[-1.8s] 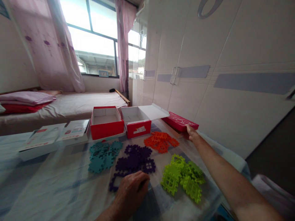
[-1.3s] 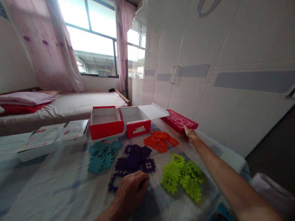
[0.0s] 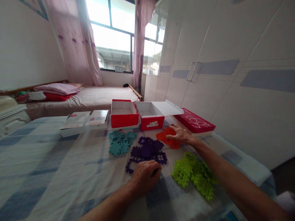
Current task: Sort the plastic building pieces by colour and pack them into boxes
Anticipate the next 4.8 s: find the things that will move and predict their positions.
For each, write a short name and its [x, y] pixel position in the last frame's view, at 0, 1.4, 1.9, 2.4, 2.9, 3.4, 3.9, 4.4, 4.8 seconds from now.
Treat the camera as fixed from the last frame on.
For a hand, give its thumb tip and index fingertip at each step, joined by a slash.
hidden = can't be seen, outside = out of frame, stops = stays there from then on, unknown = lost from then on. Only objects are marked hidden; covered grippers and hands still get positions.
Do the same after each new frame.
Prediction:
bunch of orange building pieces: [169, 136] [159, 104] hidden hidden hidden hidden hidden hidden hidden
orange toothed building piece: [161, 137] [161, 137] [161, 137] [164, 136] [159, 110] hidden hidden hidden hidden
small orange building piece: hidden [167, 126] [167, 126] [167, 126] [167, 126] [167, 127] [169, 130] [167, 129] [165, 118]
right hand: [168, 136]/[168, 127] [158, 105]/[160, 99] [159, 140]/[157, 135] [163, 137]/[163, 136] [161, 105]/[163, 104] [167, 130]/[168, 129] [169, 128]/[169, 130] [167, 134]/[166, 132] [164, 117]/[164, 113]

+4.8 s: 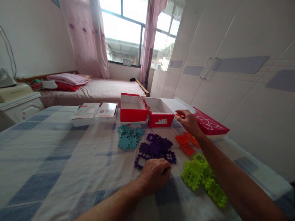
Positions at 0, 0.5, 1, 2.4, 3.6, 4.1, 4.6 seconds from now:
orange toothed building piece: hidden hidden hidden [171, 141] [169, 137] [169, 134] [167, 132]
right hand: [175, 116]/[174, 111] [178, 135]/[177, 125] [181, 142]/[179, 133] unknown

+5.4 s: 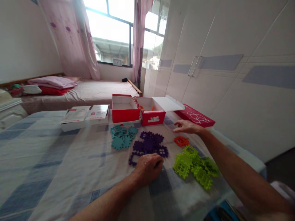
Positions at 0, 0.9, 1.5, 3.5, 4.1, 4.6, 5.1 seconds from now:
red shoebox with hinged lid: [151, 111] [151, 111] [150, 111] [168, 116] stops
orange frame building piece: [182, 141] [171, 113] hidden hidden hidden hidden hidden
right hand: [173, 129]/[173, 124] [166, 112]/[167, 111] [156, 121]/[156, 111] [184, 98]/[183, 100] [167, 118]/[166, 110] [167, 114]/[166, 110] [166, 115]/[164, 109]

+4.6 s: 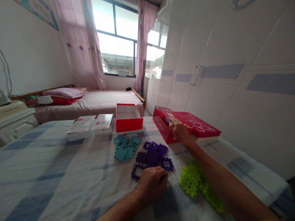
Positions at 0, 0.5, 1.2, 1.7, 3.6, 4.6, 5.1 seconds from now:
left hand: [164, 178]/[168, 181] [164, 179]/[167, 182] [164, 178]/[167, 181] [164, 179]/[167, 182] [168, 179]/[173, 180] [130, 160]/[132, 161] [132, 163]/[135, 165]
right hand: [171, 123]/[170, 119] [169, 125]/[168, 118] [160, 117]/[168, 114] [160, 116]/[164, 118] [178, 132]/[178, 125] [157, 150]/[153, 145] [155, 151]/[152, 146]

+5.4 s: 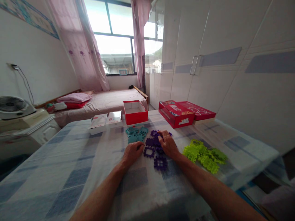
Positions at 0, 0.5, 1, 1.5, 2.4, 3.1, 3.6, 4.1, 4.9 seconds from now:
red lidless box with white interior: [136, 113] [136, 113] [136, 113] [136, 113] [156, 120] [168, 133] stops
bunch of lime green building pieces: [215, 157] [215, 157] [215, 157] [215, 157] [215, 157] [197, 149] [199, 144] [186, 140] [163, 132]
left hand: [143, 146]/[145, 148] [143, 146]/[145, 148] [143, 145]/[145, 148] [136, 125]/[137, 118] [150, 132]/[151, 128] [164, 153]/[166, 144] [165, 153]/[168, 145] stops
right hand: [159, 136]/[157, 133] [159, 136]/[157, 133] [159, 136]/[157, 133] [159, 137]/[156, 133] [193, 132]/[192, 125] [193, 151]/[198, 141] [197, 144]/[198, 142] unknown

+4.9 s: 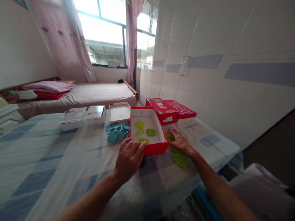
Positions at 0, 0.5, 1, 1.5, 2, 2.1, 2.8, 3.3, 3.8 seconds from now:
lime green building piece: [170, 136] [169, 136] [173, 122] [144, 140] [144, 140] [144, 140] [144, 140] hidden hidden
bunch of lime green building pieces: [174, 148] [174, 148] [174, 148] [174, 148] [174, 145] [174, 145] [162, 119] [137, 132] [137, 132]
lime green toothed building piece: hidden hidden hidden hidden hidden hidden [169, 140] [168, 138] [161, 120]
right hand: [166, 140]/[169, 130] [168, 137]/[168, 134] [174, 123]/[174, 124] [162, 128]/[162, 122] [171, 148]/[175, 142] [172, 148]/[176, 142] [164, 114]/[165, 111] [165, 142]/[166, 139] [164, 114]/[164, 114]

